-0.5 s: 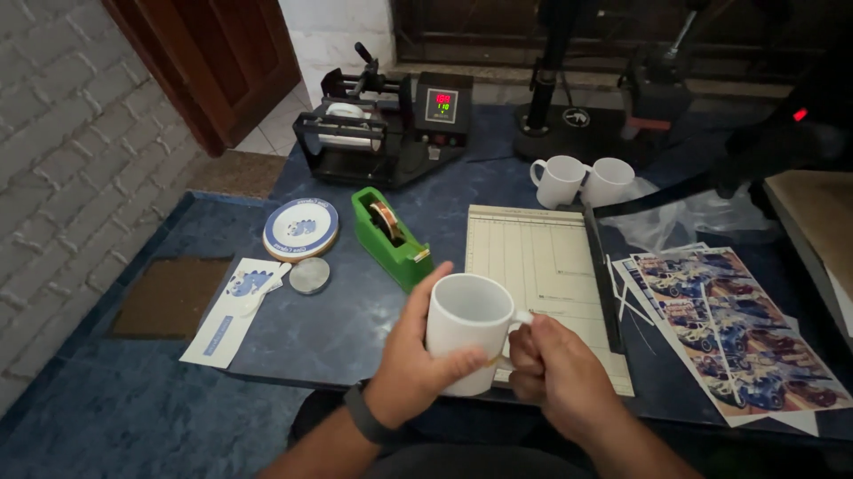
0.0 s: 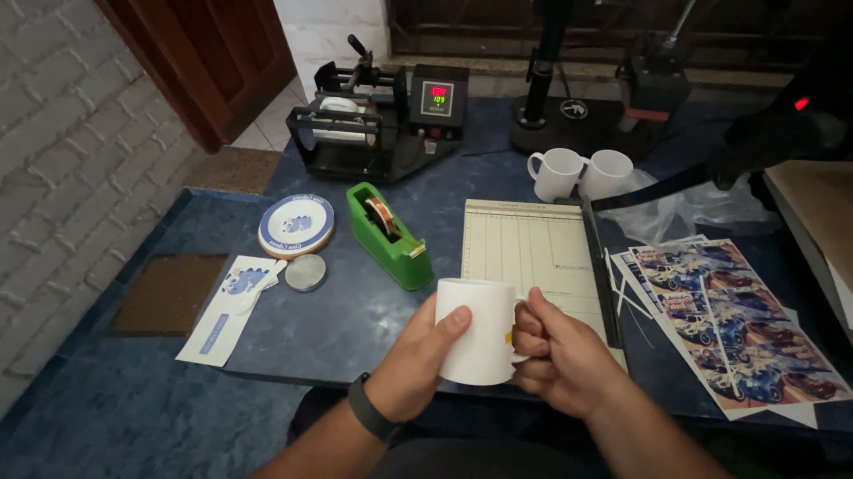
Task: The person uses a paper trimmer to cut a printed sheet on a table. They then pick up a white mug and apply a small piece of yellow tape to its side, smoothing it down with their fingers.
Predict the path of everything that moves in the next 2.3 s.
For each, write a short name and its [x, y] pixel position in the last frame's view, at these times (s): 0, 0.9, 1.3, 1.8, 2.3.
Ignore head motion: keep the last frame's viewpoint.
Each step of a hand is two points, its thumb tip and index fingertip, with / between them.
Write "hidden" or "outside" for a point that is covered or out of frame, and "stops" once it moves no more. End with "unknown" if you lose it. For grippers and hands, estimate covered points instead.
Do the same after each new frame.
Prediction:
white ceramic mug: [476, 333] [464, 311] [460, 149] [466, 154] [469, 156]
left hand: [465, 308]/[481, 289] [476, 349]/[458, 264] [416, 305]/[410, 289] [418, 313]/[415, 308] [418, 307]/[416, 308]
right hand: [531, 289]/[536, 330] [490, 296]/[504, 323] [489, 139]/[495, 166] [483, 136]/[487, 160] [486, 138]/[488, 160]

